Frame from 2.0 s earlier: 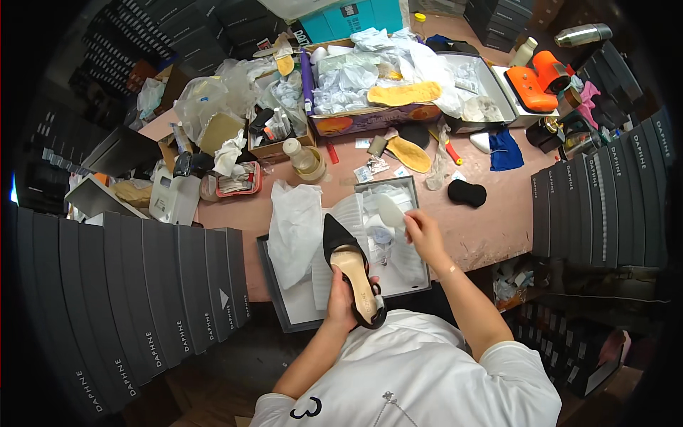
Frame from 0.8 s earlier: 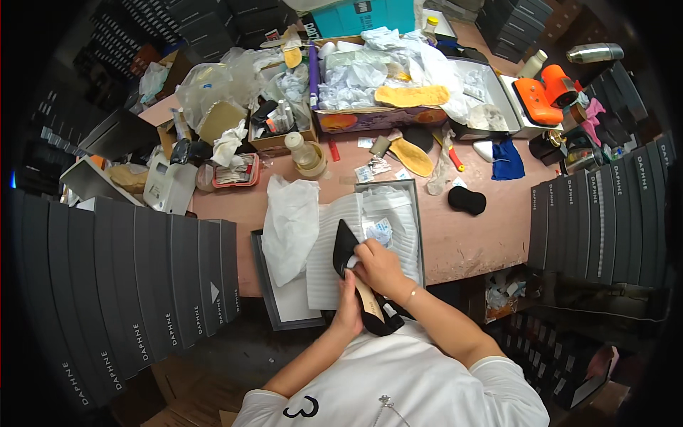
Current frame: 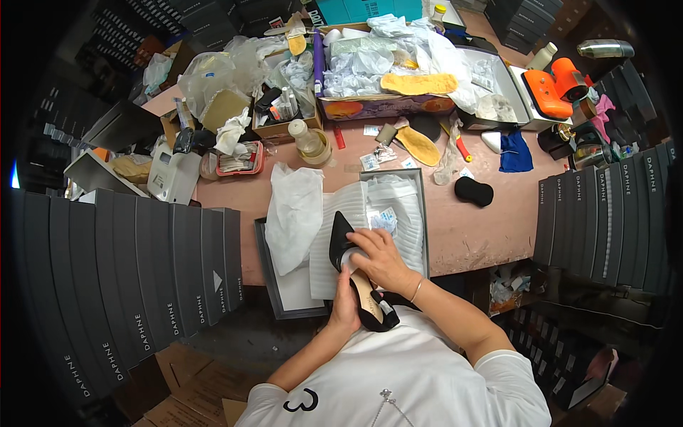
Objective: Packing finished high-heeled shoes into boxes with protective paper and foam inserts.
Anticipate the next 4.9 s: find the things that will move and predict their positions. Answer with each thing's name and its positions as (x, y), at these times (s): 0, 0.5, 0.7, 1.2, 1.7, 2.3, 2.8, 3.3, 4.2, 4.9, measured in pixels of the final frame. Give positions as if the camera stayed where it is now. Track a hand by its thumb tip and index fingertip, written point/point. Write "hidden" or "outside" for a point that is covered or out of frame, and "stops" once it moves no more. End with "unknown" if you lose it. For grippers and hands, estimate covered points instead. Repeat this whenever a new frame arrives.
black high-heeled shoe: (360, 278) (365, 286) (350, 269) (356, 271) (366, 268) (347, 229) (388, 239) (368, 241) (365, 255) (327, 241)
white ribbed foam sheet: (333, 237) (333, 237) (333, 237) (333, 237) (333, 237) (333, 237) (333, 237) (333, 237) (333, 237) (356, 241)
crumpled tissue wad: hidden hidden hidden (351, 246) (367, 240) (340, 201) hidden hidden hidden hidden
left hand: (339, 266)/(366, 262) (343, 269)/(368, 266) (330, 260)/(362, 264) (337, 248)/(366, 247) (351, 253)/(388, 267) (341, 217)/(367, 216) (333, 219)/(349, 217) (313, 223)/(337, 219) (328, 242)/(334, 228) (322, 242)/(347, 236)
right hand: (360, 264)/(360, 259) (350, 260)/(339, 221) (386, 229)/(381, 213) (358, 265)/(363, 254) (375, 240)/(376, 203) (359, 296)/(368, 250) (443, 237)/(415, 243) (428, 239)/(402, 245) (423, 251)/(390, 254) (412, 235)/(413, 227)

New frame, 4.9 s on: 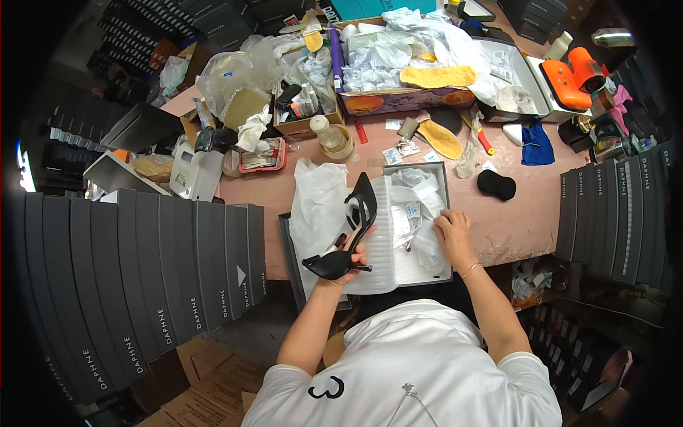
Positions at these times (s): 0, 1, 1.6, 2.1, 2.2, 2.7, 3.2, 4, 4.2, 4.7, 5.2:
black high-heeled shoe: (350, 235) (365, 234) stops
black high-heeled shoe: hidden hidden (428, 229) (402, 238) (393, 235) (434, 219) (518, 186) (405, 252) (399, 264) (384, 269) (390, 271)
white translucent shoe bag: hidden (426, 181) (445, 232) (381, 222) (382, 223) (423, 206) (511, 161) (442, 224) stops
white ribbed foam sheet: (379, 235) (381, 201) stops
left hand: (346, 237)/(370, 230) (474, 315)/(490, 303) (422, 222)/(442, 225) (387, 214)/(400, 211) (385, 221)/(398, 217) (295, 136)/(316, 132) (422, 196)/(422, 201) (402, 257)/(399, 230) (400, 266)/(386, 235) (389, 273)/(364, 243) (397, 284)/(366, 245)
right hand: (435, 229)/(436, 221) (420, 212)/(420, 180) (443, 194)/(444, 194) (425, 258)/(412, 225) (423, 264)/(407, 226) (468, 254)/(450, 220) (514, 246)/(530, 216) (426, 241)/(420, 221) (406, 244)/(393, 207) (390, 260)/(381, 222) (383, 273)/(384, 227)

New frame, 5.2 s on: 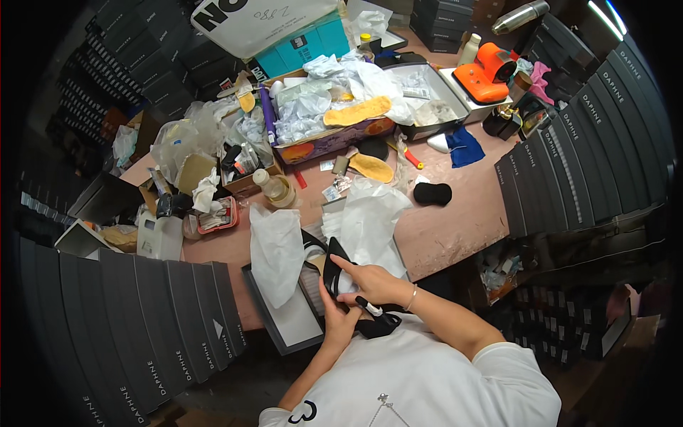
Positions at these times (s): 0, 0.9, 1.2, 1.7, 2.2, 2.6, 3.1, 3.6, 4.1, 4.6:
black high-heeled shoe: (350, 294) (333, 283) (340, 286) (320, 275) (339, 297) (335, 304) (335, 311) (330, 296) (337, 303) (339, 293)
white toe shaper card: hidden (329, 266) (333, 251) (339, 224) (339, 224) (339, 224) (339, 224) (345, 227) (331, 292) (328, 279)
left hand: (360, 303)/(323, 276) (311, 278)/(336, 275) (311, 278)/(343, 275) (290, 274)/(317, 258) (301, 253)/(317, 258) (316, 259)/(324, 258) (305, 266)/(324, 263) (297, 291)/(330, 278) (333, 297)/(344, 296) (316, 285)/(339, 281)
right hand: (343, 296)/(334, 255) (343, 281)/(345, 276) (337, 275)/(340, 272) (332, 284)/(327, 265) (309, 300)/(322, 287) (336, 333)/(334, 308) (350, 318)/(338, 325) (362, 236)/(357, 232) (363, 257)/(350, 251) (352, 288)/(342, 279)

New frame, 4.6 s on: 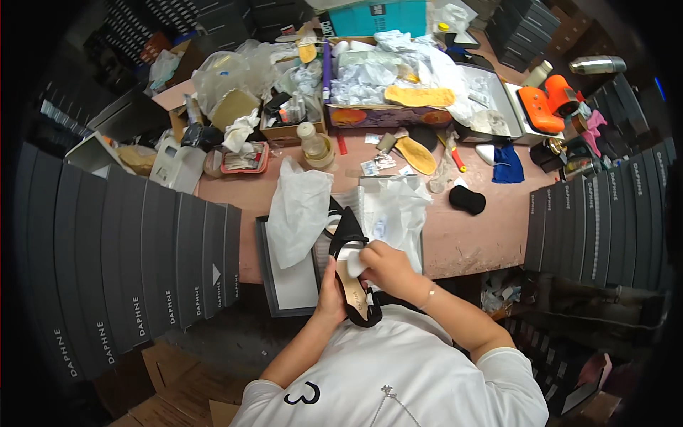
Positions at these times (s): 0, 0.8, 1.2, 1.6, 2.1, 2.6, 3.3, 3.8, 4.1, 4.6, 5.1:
black high-heeled shoe: (334, 219) (334, 219) (334, 219) (334, 219) (334, 219) (338, 234) (326, 277) (361, 282) (407, 277) (438, 286) (369, 285)
black high-heeled shoe: (353, 271) (350, 267) (359, 269) (366, 274) (377, 244) (384, 242) (381, 262) (398, 241) (390, 226) stops
black oval sponge: (467, 200) (467, 200) (467, 200) (467, 200) (467, 200) (467, 200) (467, 200) (467, 200) (454, 197) (431, 247) (390, 309)
white foam toe insert: (356, 263) (346, 247) hidden hidden hidden hidden hidden hidden hidden hidden hidden
crumpled tissue wad: (379, 230) (366, 257) (357, 256) (362, 258) (377, 224) hidden hidden hidden hidden hidden hidden
left hand: (332, 257)/(356, 259) (329, 256)/(349, 256) (341, 256)/(360, 260) (351, 260)/(366, 264) (331, 247)/(330, 237) (338, 253)/(352, 239) (339, 265)/(341, 256) (357, 262)/(361, 255) (397, 270)/(393, 263) (433, 280)/(428, 274) (380, 301)/(370, 296)
right hand: (367, 269)/(360, 258) (371, 261)/(373, 243) (360, 269)/(370, 262) (368, 267)/(372, 253) (379, 232)/(387, 207) (394, 258)/(376, 251) (382, 263)/(384, 272) (398, 238)/(406, 238) (457, 209)/(456, 191) (445, 258)/(431, 248) (405, 287)/(384, 287)

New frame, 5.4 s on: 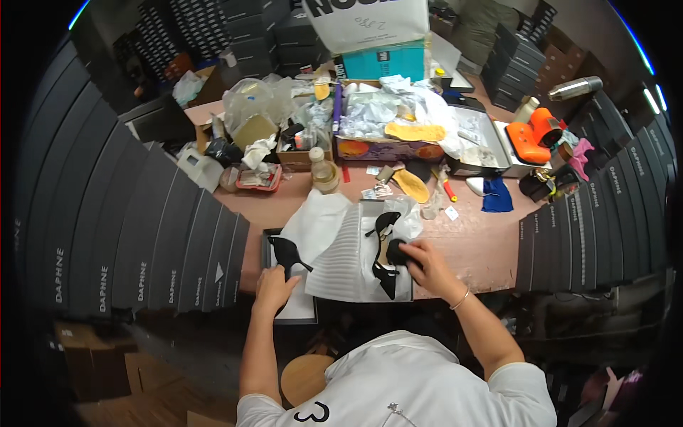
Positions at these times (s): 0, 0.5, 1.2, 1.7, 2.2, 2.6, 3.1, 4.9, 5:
black high-heeled shoe: (285, 262) (285, 282) stops
black high-heeled shoe: (385, 253) (388, 259) (358, 262) (351, 280) (356, 269) (381, 261) (443, 251) (458, 340) (444, 321)
white translucent shoe bag: (404, 221) (404, 221) (404, 221) (404, 221) (404, 221) (404, 221) (397, 223) (449, 321) (439, 312)
black oval sponge: (398, 252) (406, 287) (439, 248) (396, 228) (396, 234) (457, 228) stops
left hand: (294, 278)/(281, 274) (387, 251)/(383, 250) (356, 266)/(362, 254) (355, 299)/(341, 284) (366, 283)/(355, 270) (368, 276)/(368, 270) (412, 188)/(407, 178) (474, 381)/(486, 369) (474, 378)/(486, 367)
right hand: (411, 264)/(403, 247) (406, 294)/(403, 276) (440, 246)/(438, 233) (408, 240)/(397, 227) (409, 248)/(398, 233) (428, 225)/(428, 208) (463, 308)/(435, 277) (469, 342)/(451, 335) (460, 326)/(444, 315)

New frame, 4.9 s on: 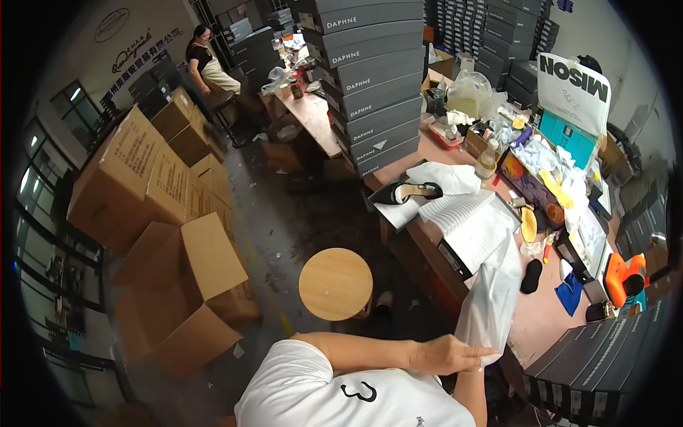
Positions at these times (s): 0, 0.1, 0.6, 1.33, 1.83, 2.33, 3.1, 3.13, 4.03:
black high-heeled shoe: (486, 315) (488, 297) (509, 231) (536, 295) (531, 228) (541, 269) (482, 226) (479, 228) hidden
white translucent shoe bag: (489, 302) (488, 294) (484, 274) (505, 330) (496, 274) (512, 304) (470, 260) (467, 261) hidden
white ribbed foam sheet: (459, 219) (459, 219) (459, 219) (459, 219) (460, 211) (460, 216) (460, 216) (460, 216) (484, 247)
left hand: (470, 353)/(490, 346) (472, 351)/(493, 343) (467, 225)/(470, 231) (462, 250)/(453, 260) (487, 279)/(487, 277) (474, 244)/(476, 244) (475, 238)/(478, 229) (465, 244)/(468, 235) (474, 252)/(480, 245)
right hand: (489, 328)/(484, 309) (494, 312)/(490, 296) (470, 248)/(474, 239) (537, 294)/(536, 292) (519, 242)/(519, 237) (538, 267)/(537, 267) (489, 227)/(487, 225) (491, 226)/(491, 226) (509, 242)/(512, 235)

